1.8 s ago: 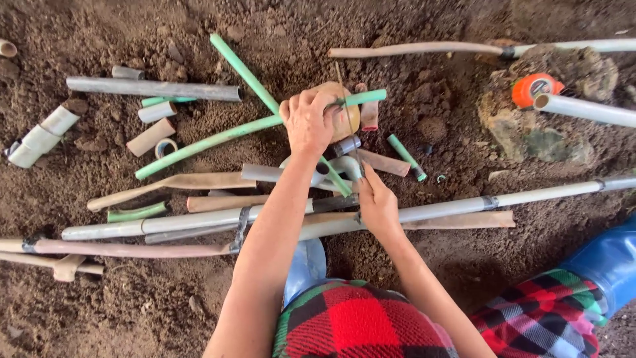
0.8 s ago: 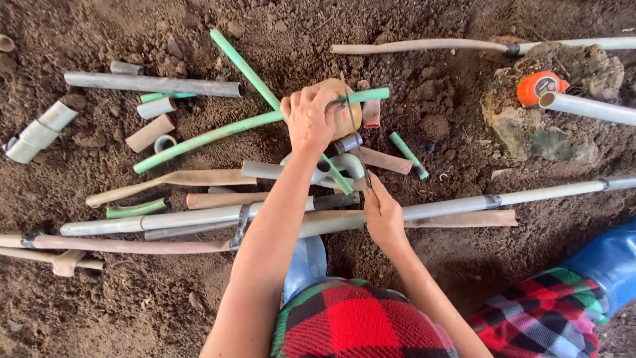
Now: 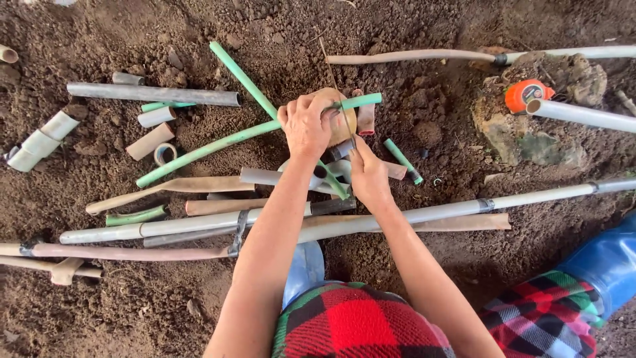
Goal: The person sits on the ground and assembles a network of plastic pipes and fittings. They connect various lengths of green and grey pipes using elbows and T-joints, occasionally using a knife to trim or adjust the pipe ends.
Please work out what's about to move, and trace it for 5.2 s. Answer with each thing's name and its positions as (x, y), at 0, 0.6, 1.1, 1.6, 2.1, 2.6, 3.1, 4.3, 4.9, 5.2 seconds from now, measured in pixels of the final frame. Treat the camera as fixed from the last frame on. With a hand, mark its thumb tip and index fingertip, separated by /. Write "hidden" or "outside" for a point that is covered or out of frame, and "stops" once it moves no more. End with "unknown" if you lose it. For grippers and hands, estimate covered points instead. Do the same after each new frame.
thin hacksaw blade: (341, 106) (341, 104) (341, 101) (340, 99) (345, 113) (351, 129) (350, 135) (338, 97) (351, 139) (337, 94)
right hand: (351, 156)/(355, 138) (350, 154)/(355, 138) (351, 150)/(355, 134) (350, 149)/(355, 134) (355, 161)/(358, 146) (361, 169)/(364, 154) (361, 181)/(364, 164) (350, 145)/(354, 131) (364, 191)/(364, 171) (349, 142)/(353, 127)

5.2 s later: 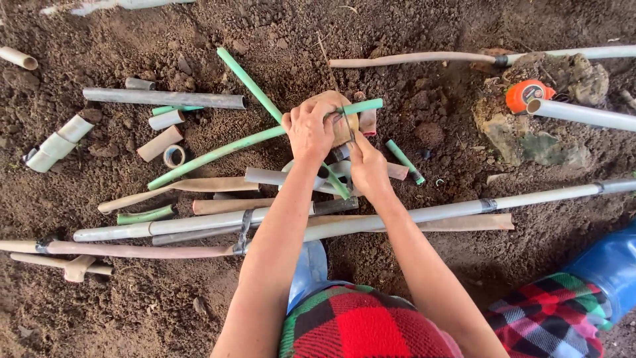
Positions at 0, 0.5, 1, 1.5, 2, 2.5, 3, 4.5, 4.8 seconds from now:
thin hacksaw blade: (340, 100) (354, 150) (343, 116) (344, 116) (353, 155) (331, 87) (351, 157) (345, 143) (348, 150)
right hand: (352, 148)/(356, 133) (369, 201)/(369, 183) (351, 164)/(355, 147) (354, 162)/(357, 145) (364, 205)/(365, 186) (345, 131)/(348, 115) (363, 208)/(365, 191) (352, 189)/(357, 171) (358, 198)/(361, 179)

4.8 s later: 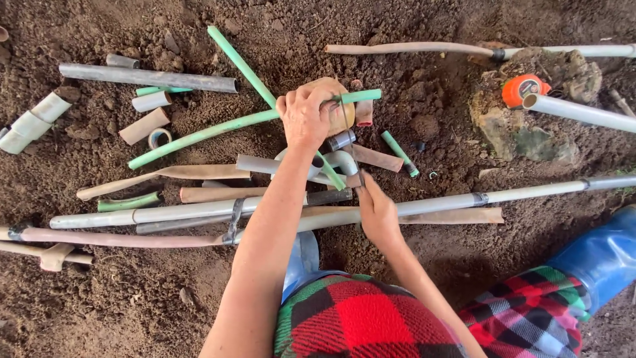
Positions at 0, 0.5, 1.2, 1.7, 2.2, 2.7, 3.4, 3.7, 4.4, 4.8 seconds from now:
thin hacksaw blade: (351, 140) (341, 101) (337, 76) (354, 150) (333, 75) (350, 147) (334, 78) (341, 103) (331, 72) (351, 148)
right hand: (360, 190)/(362, 170) (345, 147)/(351, 130) (349, 122)/(352, 107) (365, 201)/(367, 183) (345, 125)/(350, 108) (355, 201)/(360, 181) (346, 129)/(351, 115) (349, 154)/(353, 136) (344, 117)/(349, 101) (361, 196)/(363, 179)

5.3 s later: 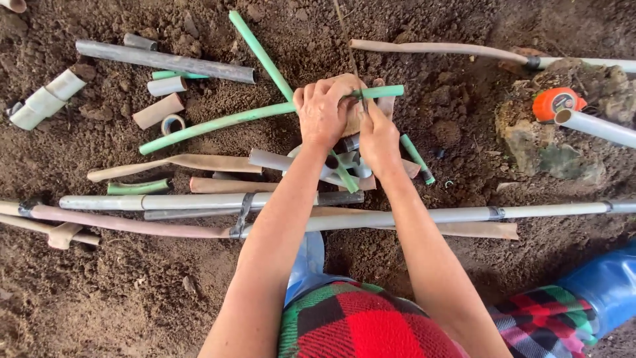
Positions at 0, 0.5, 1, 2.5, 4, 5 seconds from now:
thin hacksaw blade: (356, 70) (372, 158) (353, 69) (370, 154) (354, 74) (354, 70)
right hand: (363, 118)/(368, 101) (378, 210)/(380, 190) (359, 113)/(364, 98) (375, 203)/(378, 187) (360, 124)/(367, 108) (359, 122)/(367, 105)

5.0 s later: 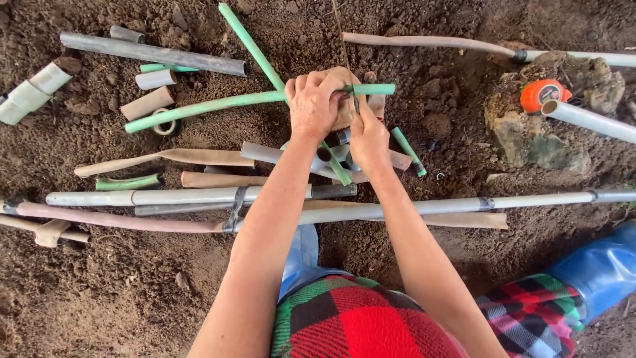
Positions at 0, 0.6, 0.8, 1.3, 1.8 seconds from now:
thin hacksaw blade: (348, 67) (359, 124) (346, 64) (361, 142) (362, 145)
right hand: (352, 118)/(360, 102) (366, 174)/(367, 159) (353, 116)/(360, 102) (367, 190)/(370, 172) (363, 199)/(371, 175)

